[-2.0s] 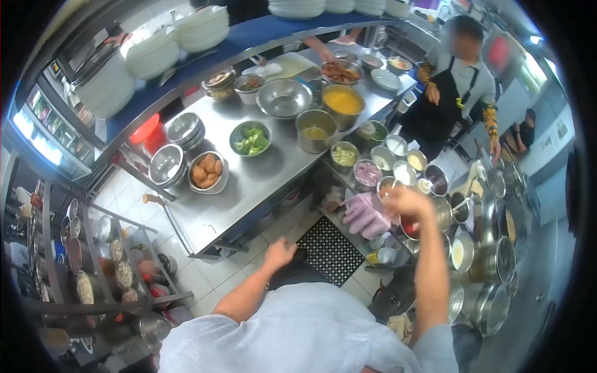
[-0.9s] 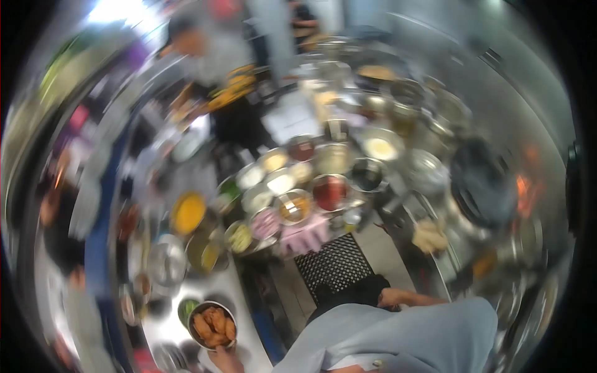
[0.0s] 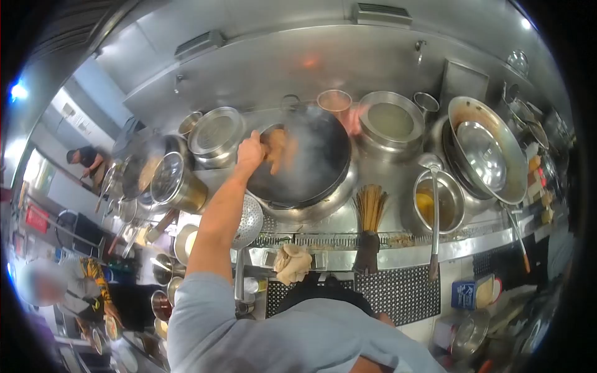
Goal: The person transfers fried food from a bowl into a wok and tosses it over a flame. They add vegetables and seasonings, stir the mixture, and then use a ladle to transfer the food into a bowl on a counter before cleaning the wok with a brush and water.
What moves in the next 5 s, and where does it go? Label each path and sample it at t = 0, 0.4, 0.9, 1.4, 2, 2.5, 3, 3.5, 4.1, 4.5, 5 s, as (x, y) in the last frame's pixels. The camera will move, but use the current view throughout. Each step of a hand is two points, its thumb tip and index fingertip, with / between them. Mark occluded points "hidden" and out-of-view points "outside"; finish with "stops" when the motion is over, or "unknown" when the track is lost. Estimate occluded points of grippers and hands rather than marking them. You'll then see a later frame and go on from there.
small steel bowl: (271, 145) (267, 98) (266, 102) (182, 174) outside outside outside hidden hidden hidden hidden
black wok: (298, 157) (298, 157) (298, 157) (298, 157) (298, 157) (298, 157) (298, 157) (298, 157) (298, 157) (298, 157) (288, 163)
long steel ladle: (436, 203) (436, 203) (436, 203) (436, 203) (436, 203) (436, 203) (436, 203) (436, 203) (439, 192) (365, 193) (316, 212)
beige cloth: (292, 263) (292, 263) (292, 263) (292, 263) (292, 263) (292, 263) (292, 263) (292, 263) (285, 257) (263, 231) (275, 218)
fried chicken pieces: (278, 149) (294, 158) (294, 158) (294, 158) (294, 158) (294, 158) (294, 158) (294, 158) (294, 158) (294, 158) (288, 173)
left hand: (260, 142)/(256, 139) (256, 106)/(256, 101) (256, 113)/(254, 109) (177, 205)/(176, 201) outside outside outside (281, 323)/(272, 319) (285, 262)/(273, 249) (242, 225)/(266, 219) (273, 208)/(277, 211)
right hand: (368, 322)/(375, 318) (345, 324)/(353, 324) (351, 319)/(356, 322) (347, 286)/(349, 281) outside unknown

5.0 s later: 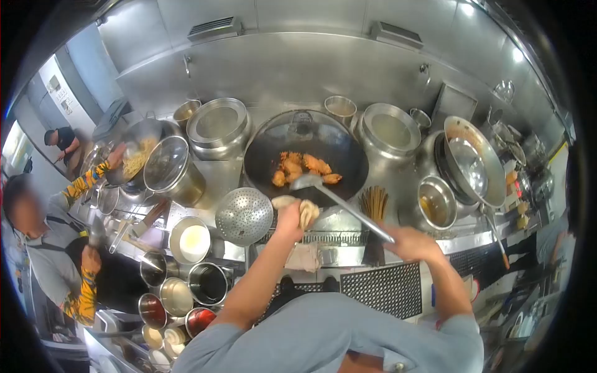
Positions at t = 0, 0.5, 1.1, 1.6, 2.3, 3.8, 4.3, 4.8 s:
long steel ladle: (345, 205) (343, 215) (333, 202) (326, 184) (335, 194) (368, 217) (354, 180) (349, 219)
beige cloth: (299, 211) (290, 211) (287, 205) (287, 228) (294, 207) hidden (306, 262) (304, 218)
fried chicken pieces: (303, 169) (302, 162) (299, 150) (302, 129) (299, 160) (305, 157) (305, 145) (305, 164)
left hand: (301, 200)/(305, 203) (293, 206)/(299, 208) (291, 203)/(293, 203) (295, 222)/(289, 215) (295, 199)/(300, 204) (358, 279)/(355, 271) (292, 258)/(307, 257) (307, 206)/(313, 208)
right hand: (388, 243)/(380, 218) (383, 274)/(382, 246) (364, 260)/(365, 234) (349, 235)/(351, 211) (363, 234)/(363, 215) (412, 261)/(411, 237) (377, 231)/(378, 215) (393, 262)/(388, 240)

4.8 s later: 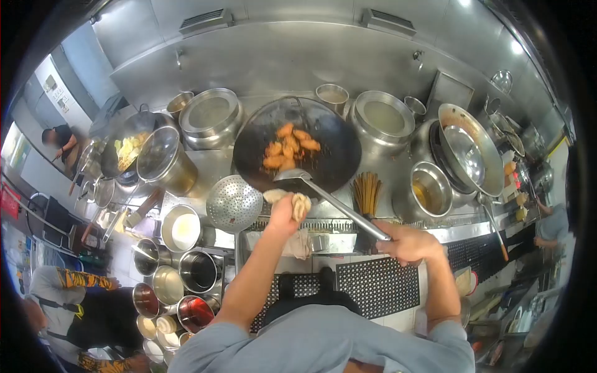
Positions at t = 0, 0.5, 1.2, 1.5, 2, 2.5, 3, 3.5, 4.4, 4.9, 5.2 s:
black wok: (298, 147) (298, 150) (298, 148) (310, 152) (305, 151) (311, 152) (308, 154) (404, 186) (409, 362) (406, 353) (409, 355)
long steel ladle: (336, 202) (333, 196) (350, 184) (334, 187) (331, 181) (359, 200) (410, 276) outside outside outside outside
beige cloth: (291, 203) (288, 201) (285, 197) (296, 200) (292, 208) (290, 216) (273, 213) (310, 254) (385, 329) (380, 324) (380, 329)
fried chicken pieces: (289, 147) (289, 143) (292, 139) (306, 143) (296, 154) (311, 151) (298, 154) (387, 181) (408, 368) (413, 349) (416, 351)
left hand: (294, 190)/(300, 192) (289, 192)/(294, 193) (290, 192)/(294, 191) (301, 195)/(299, 192) (293, 201)/(297, 200) (296, 206)/(295, 210) (282, 209)/(289, 214) (354, 243)/(357, 248) (389, 330)/(385, 331) (384, 327)/(378, 331) (381, 335)/(378, 336)
right hand: (380, 246)/(375, 224) (368, 241)/(367, 222) (350, 221)/(351, 216) (334, 204)/(336, 209) (352, 205)/(339, 200) (365, 229)/(358, 226) (379, 321)/(381, 302) outside outside outside outside

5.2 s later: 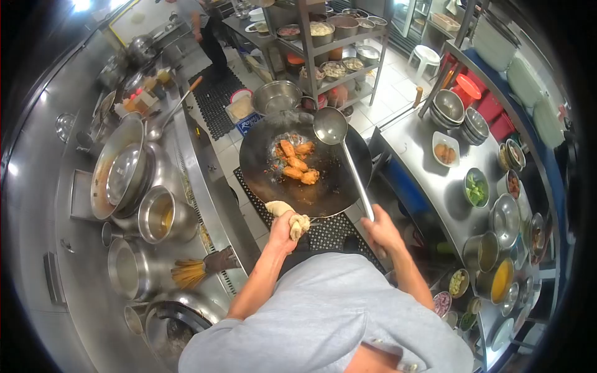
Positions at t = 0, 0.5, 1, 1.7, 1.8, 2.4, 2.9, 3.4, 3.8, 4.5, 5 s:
black wok: (305, 164) (309, 166) (316, 167) (327, 164) (324, 163) (316, 170) (313, 168) (308, 160) (307, 162) (311, 160) (305, 156)
long steel ladle: (354, 173) (332, 182) (321, 179) (424, 175) (448, 176) (472, 180) (448, 175) (351, 175) (340, 196) (324, 182) (362, 180)
fried chicken pieces: (297, 161) (300, 163) (296, 160) (316, 168) (313, 168) (307, 177) (306, 171) (303, 165) (297, 183) (288, 156) (329, 147)
left hand: (296, 213)/(298, 214) (302, 216)/(303, 214) (308, 211)/(312, 209) (292, 213)/(293, 217) (291, 212)/(292, 216) (288, 215)/(290, 217) (291, 210)/(295, 213) (293, 206)/(297, 207) (293, 203)/(296, 205) (299, 210)/(298, 207) (291, 203)/(295, 203)
right hand: (365, 220)/(367, 214) (345, 217)/(348, 215) (335, 212)/(337, 210) (423, 217)/(420, 211) (441, 216)/(440, 211) (466, 209)/(467, 208) (446, 217)/(447, 209) (372, 209)/(374, 205) (367, 236)/(363, 229) (348, 219)/(346, 215) (381, 220)/(380, 216)

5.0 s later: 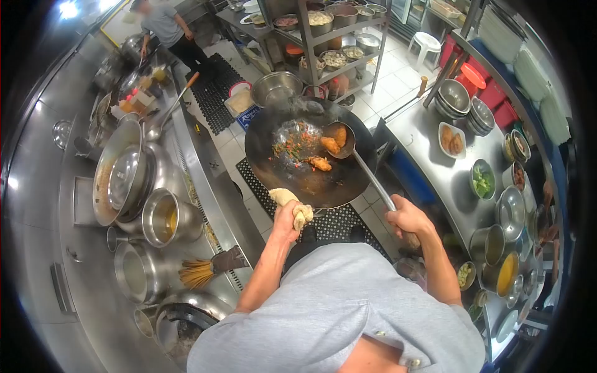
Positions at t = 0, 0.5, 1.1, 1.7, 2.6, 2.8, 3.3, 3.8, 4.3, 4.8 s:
black wok: (311, 153) (308, 146) (323, 160) (315, 173) (316, 175) (318, 175) (320, 168) (301, 159) (305, 155) (305, 153)
long steel ladle: (370, 176) (333, 198) (397, 192) (489, 171) (488, 169) (482, 175) (448, 162) (358, 158) (309, 171) (319, 160)
beige cloth: (294, 207) (299, 193) (292, 214) (285, 225) (285, 225) (288, 224) (294, 218) (288, 203) (288, 194) (299, 202)
fried chicken pieces: (334, 141) (288, 162) (352, 140) (453, 140) stops
left hand: (298, 201)/(302, 201) (305, 189)/(303, 185) (292, 206)/(292, 210) (285, 216)/(286, 219) (286, 218)/(288, 220) (288, 215)/(290, 218) (294, 209)/(298, 211) (290, 198)/(288, 203) (290, 185)/(292, 187) (304, 200)/(302, 192)
right hand: (390, 218)/(389, 213) (369, 237)/(362, 232) (410, 233)/(405, 228) (486, 202)/(486, 206) (485, 211)/(488, 204) (477, 222)/(479, 216) (443, 224)/(445, 211) (376, 216)/(373, 202) (325, 191)/(327, 193) (331, 191)/(331, 188)

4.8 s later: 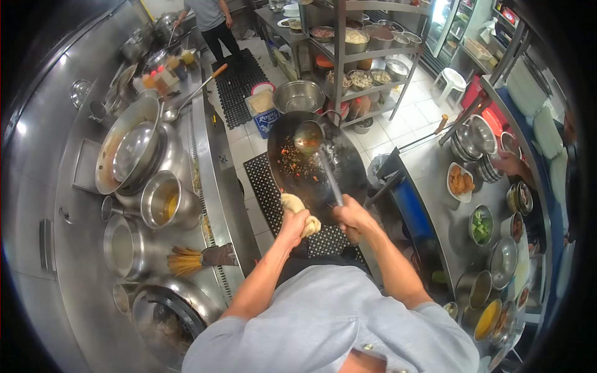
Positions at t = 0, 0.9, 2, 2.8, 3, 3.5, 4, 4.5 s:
black wok: (317, 168) (301, 174) (282, 165) (296, 203) (296, 203) (297, 205) (295, 204) (324, 182)
long steel ladle: (330, 177) (308, 200) (312, 195) (486, 215) (487, 221) stops
beige cloth: (301, 214) (278, 204) (277, 207) (279, 222) stops
left hand: (307, 213)/(306, 205) (283, 203)/(280, 197) (284, 208)/(263, 201) (282, 216)/(285, 214) (278, 212)/(283, 212) (278, 212)/(284, 213) (275, 212)/(283, 211) (281, 212)/(286, 215)
right hand: (336, 210)/(336, 207) (335, 230)/(328, 228) (330, 224)/(329, 225) (473, 261)/(477, 252) (478, 257)/(479, 252) (476, 255)/(478, 250) (474, 261)/(480, 251) (468, 264)/(480, 249)

